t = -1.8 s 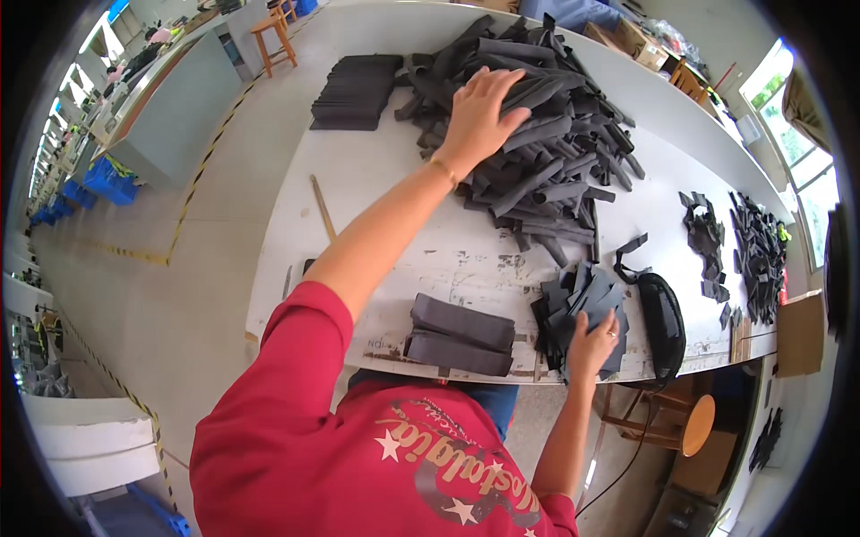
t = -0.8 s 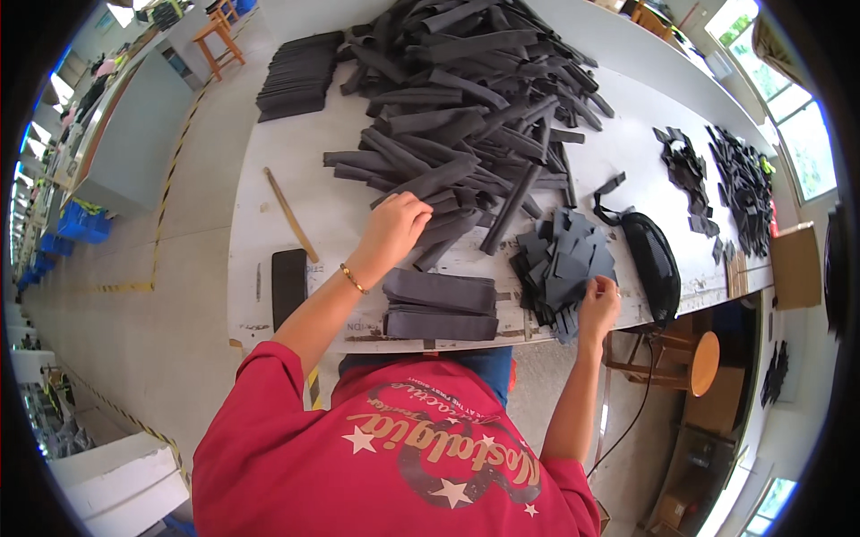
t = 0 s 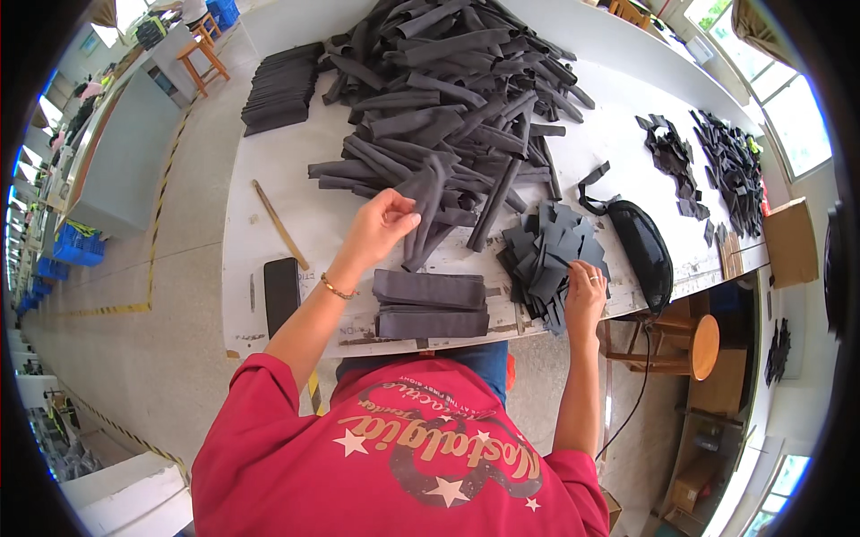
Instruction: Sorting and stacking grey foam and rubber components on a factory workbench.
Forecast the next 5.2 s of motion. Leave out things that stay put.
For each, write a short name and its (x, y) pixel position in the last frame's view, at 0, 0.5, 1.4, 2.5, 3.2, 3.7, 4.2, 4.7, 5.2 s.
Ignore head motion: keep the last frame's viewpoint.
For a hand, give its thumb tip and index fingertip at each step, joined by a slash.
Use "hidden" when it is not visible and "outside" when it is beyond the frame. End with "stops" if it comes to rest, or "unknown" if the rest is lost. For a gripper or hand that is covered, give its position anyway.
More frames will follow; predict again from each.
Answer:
grey fabric sleeve: (423, 195) (398, 218) (406, 228) (366, 219) (380, 222) (381, 233) (373, 234) (397, 257) (430, 287)
flat dark rubber strip: (564, 264) (492, 257) (461, 264) (441, 269) (454, 260) hidden hidden hidden hidden
left hand: (418, 219)/(412, 213) (402, 209)/(406, 205) (413, 219)/(416, 211) (425, 223)/(450, 224) (410, 212)/(437, 202) (424, 239)/(449, 236) (391, 218)/(423, 203) (367, 227)/(386, 220) (379, 217)/(373, 208)
right hand: (570, 276)/(571, 263) (486, 278)/(506, 269) (473, 283)/(476, 262) (444, 285)/(452, 270) (460, 277)/(466, 273) (449, 280)/(452, 275) (462, 264)/(468, 269) (465, 267)/(472, 269) (488, 285)/(498, 276)

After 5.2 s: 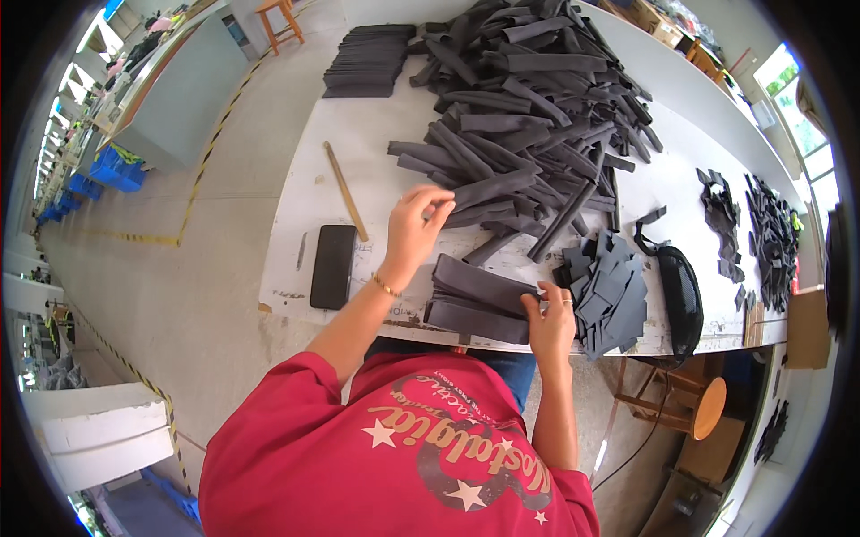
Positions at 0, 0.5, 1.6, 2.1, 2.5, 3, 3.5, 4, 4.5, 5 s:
grey fabric sleeve: (493, 188) (475, 166) (464, 194) (480, 214) (464, 199) (445, 211) (447, 216) (460, 221) (459, 227) (465, 234)
flat dark rubber strip: hidden hidden (529, 280) (516, 265) (515, 270) (501, 277) hidden hidden hidden hidden
left hand: (452, 205)/(448, 195) (456, 181)/(449, 177) (472, 196)/(478, 183) (487, 214)/(492, 200) (496, 225)/(485, 189) (492, 223)/(504, 230) (503, 240)/(527, 242) (471, 202)/(495, 191) (490, 232)/(515, 227) (479, 220)/(509, 211)
right hand: (538, 295)/(548, 289) (621, 282)/(637, 292) (518, 298)/(540, 283) (523, 285)/(531, 264) (505, 276)/(528, 245) (495, 293)/(510, 280) (500, 288)/(511, 273) (513, 287)/(523, 282) (506, 285)/(513, 283) (534, 275)/(528, 273)

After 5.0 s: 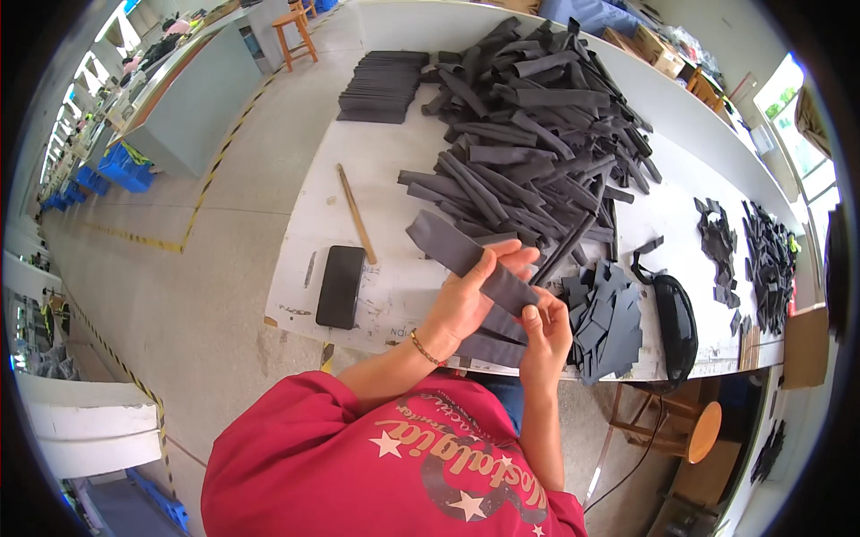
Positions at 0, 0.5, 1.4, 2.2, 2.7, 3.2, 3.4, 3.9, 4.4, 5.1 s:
grey fabric sleeve: (470, 262) (479, 294) (477, 363) (483, 348) stops
grey fabric sleeve: (563, 248) (563, 248) (563, 248) (563, 248) (563, 248) (563, 248) (577, 263) (593, 240) (499, 216) (488, 222)
flat dark rubber strip: hidden hidden hidden hidden hidden hidden (615, 313) (612, 317) (531, 303) (515, 290)
left hand: (486, 249)/(514, 242) (452, 254)/(467, 252) (446, 342)/(445, 338) (449, 302)/(439, 278) (524, 266)/(527, 260) (553, 256)/(547, 250) (561, 268)/(550, 254) (566, 249)/(565, 253) (491, 210)/(511, 216) (492, 225)/(499, 228)
right hand: (535, 303)/(529, 300) (534, 316)/(537, 320) (520, 368)/(522, 368) (531, 327)/(539, 330) (608, 329)/(612, 332) (607, 328)/(607, 329) (609, 327)/(610, 327) (612, 324)/(627, 316) (524, 323)/(542, 308) (522, 310)/(529, 286)

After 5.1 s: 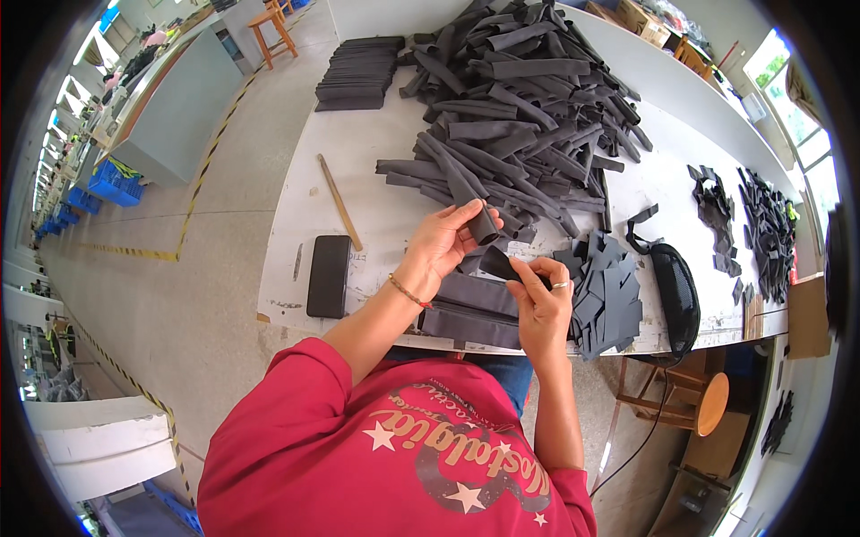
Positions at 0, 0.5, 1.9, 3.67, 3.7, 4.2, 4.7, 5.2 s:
grey fabric sleeve: (465, 196) (466, 211) (438, 220) (429, 234) (430, 234) (439, 243) (487, 287) (478, 294)
flat dark rubber strip: (503, 266) (526, 269) (497, 280) hidden hidden hidden hidden hidden
left hand: (475, 201)/(483, 204) (494, 231)/(498, 225) (478, 225)/(497, 243) (464, 240)/(491, 237) (463, 239)/(491, 236) (459, 232)/(489, 229) (392, 220)/(409, 219) (450, 245)/(450, 238)
right hand: (512, 286)/(517, 261) (518, 277)/(524, 250) (495, 303)/(500, 298) (486, 294)/(494, 293) (484, 296)/(494, 294) (504, 280)/(505, 277) (547, 295)/(544, 297) (566, 298)/(574, 295)

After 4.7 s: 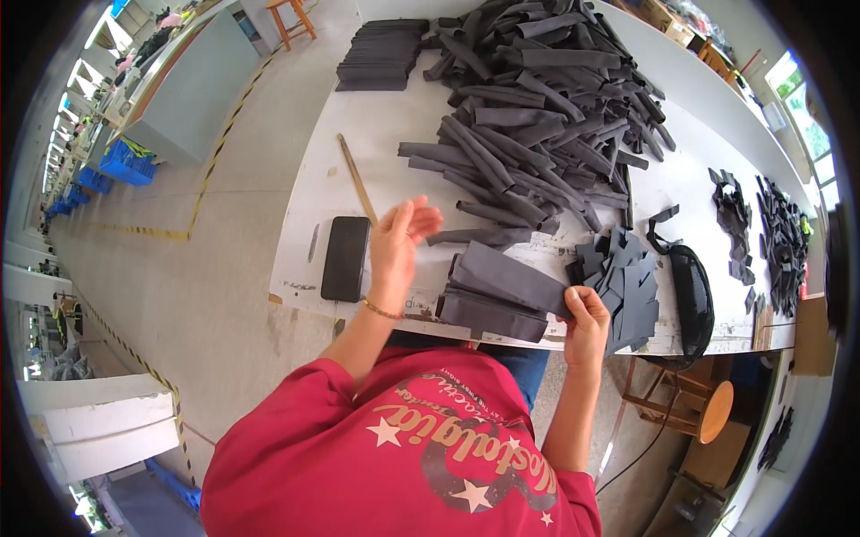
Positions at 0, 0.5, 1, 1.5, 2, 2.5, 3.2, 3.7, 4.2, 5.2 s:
grey fabric sleeve: (477, 236) (489, 233) (451, 179) (479, 194) (496, 211) (473, 194) (482, 202) (485, 212) (488, 207) (441, 199)
flat dark rubber strip: hidden hidden (641, 286) (564, 263) (530, 277) (559, 275) (534, 262) (539, 256) (537, 259) (521, 271)
left hand: (415, 204)/(432, 204) (472, 232)/(472, 226) (445, 182)/(467, 191) (479, 202)/(487, 200) (498, 223)/(513, 209) (473, 195)/(485, 186) (482, 201)/(495, 188) (483, 213)/(499, 193) (500, 218)/(498, 189) (520, 229)/(515, 196)
right hand: (569, 290)/(566, 292) (585, 294)/(593, 292) (628, 302)/(630, 293) (550, 279)/(573, 272) (530, 289)/(527, 254) (551, 294)/(572, 257) (532, 284)/(547, 256) (547, 274)/(552, 251) (547, 275)/(548, 255) (505, 269)/(535, 241)

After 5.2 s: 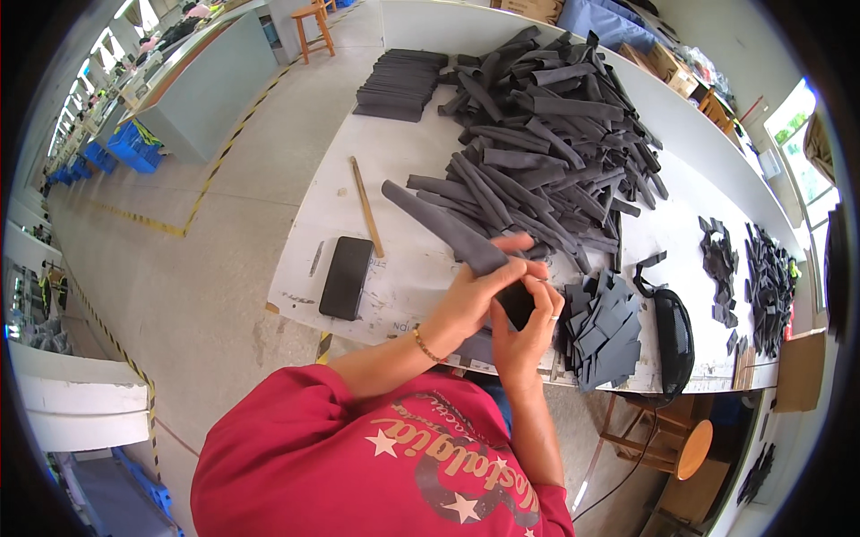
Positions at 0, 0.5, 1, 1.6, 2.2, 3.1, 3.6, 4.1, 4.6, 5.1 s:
grey fabric sleeve: (449, 230) (444, 226) (458, 243) (469, 254) (472, 256) (490, 308) (479, 344) stops
left hand: (518, 263)/(515, 233) (500, 250)/(523, 257) (503, 260)/(529, 266) (496, 252)/(521, 251) (497, 252)/(529, 248) (459, 269)/(463, 269) (457, 339)/(454, 318) (472, 332)/(481, 304) (491, 240)/(480, 252) (495, 241)/(499, 242)
right hand: (500, 300)/(530, 275) (503, 312)/(517, 297) (511, 319)/(521, 313) (524, 313)/(532, 312) (512, 304)/(523, 298) (543, 320)/(541, 326) (518, 352)/(530, 353) (486, 342)/(510, 311) (573, 326)/(587, 311) (620, 326)/(622, 331)

